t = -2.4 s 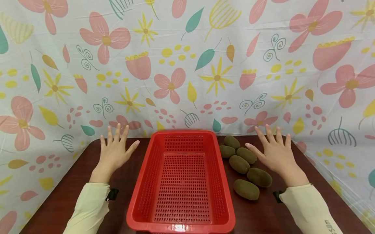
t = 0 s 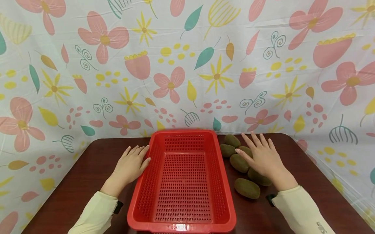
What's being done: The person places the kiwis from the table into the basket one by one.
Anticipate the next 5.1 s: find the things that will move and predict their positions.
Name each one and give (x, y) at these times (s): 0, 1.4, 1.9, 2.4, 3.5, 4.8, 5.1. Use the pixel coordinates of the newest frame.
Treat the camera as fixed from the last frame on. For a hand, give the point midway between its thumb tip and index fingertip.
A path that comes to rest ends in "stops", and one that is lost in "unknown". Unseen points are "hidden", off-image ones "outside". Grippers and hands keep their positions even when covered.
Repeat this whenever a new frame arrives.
brown kiwi: (260, 177) (260, 177) (260, 177) (260, 177) (260, 175) (220, 136) (203, 130)

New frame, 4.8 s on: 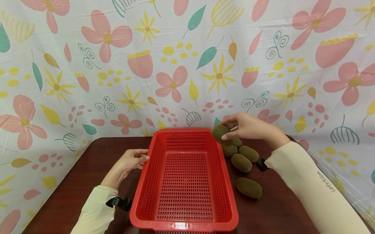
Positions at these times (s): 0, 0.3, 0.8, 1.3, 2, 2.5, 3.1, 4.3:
brown kiwi: (223, 135) (205, 130) (180, 130) (172, 141) (173, 152) stops
right hand: (227, 132) (210, 128) (184, 129) (177, 142) (177, 150) (177, 154) (180, 153) (201, 124)

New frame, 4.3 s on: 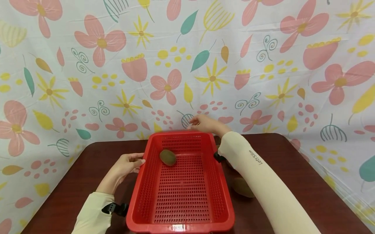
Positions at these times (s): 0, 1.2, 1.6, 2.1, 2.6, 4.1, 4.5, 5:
brown kiwi: (242, 153) (242, 153) (242, 153) (242, 154) (242, 154) (235, 136) (226, 132) (213, 129)
right hand: (195, 126) (246, 142) (247, 148) (246, 151) (247, 151) (239, 133) (231, 130) (217, 126)

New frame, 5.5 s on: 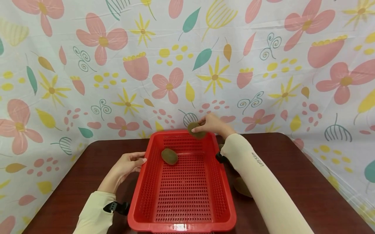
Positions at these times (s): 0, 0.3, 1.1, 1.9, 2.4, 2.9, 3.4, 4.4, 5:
brown kiwi: (197, 131) (191, 136) (190, 153) (193, 156) stops
right hand: (200, 128) (197, 137) (194, 152) (195, 155) (195, 154) (194, 142) (202, 126) (235, 136) (241, 153)

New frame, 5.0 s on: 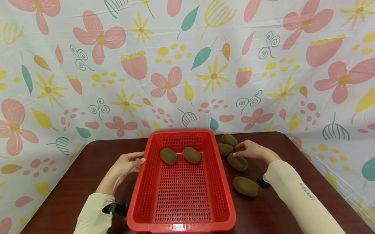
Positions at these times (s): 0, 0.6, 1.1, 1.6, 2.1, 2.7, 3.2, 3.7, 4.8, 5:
brown kiwi: (237, 162) (237, 162) (238, 161) (239, 158) (239, 150) (232, 139) (216, 132) (198, 133) (182, 155) (182, 157)
right hand: (240, 152) (239, 158) (240, 160) (243, 155) (242, 147) (235, 137) (220, 131) (201, 130) (188, 153) (188, 156)

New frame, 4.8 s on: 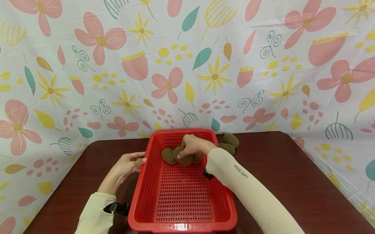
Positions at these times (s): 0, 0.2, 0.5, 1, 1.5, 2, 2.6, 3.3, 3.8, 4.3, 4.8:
brown kiwi: (183, 155) (183, 158) (184, 162) (186, 168) stops
right hand: (189, 153) (189, 156) (189, 160) (188, 165) (190, 165) (193, 161) (202, 149) (233, 152) (244, 175) (249, 185) (249, 184)

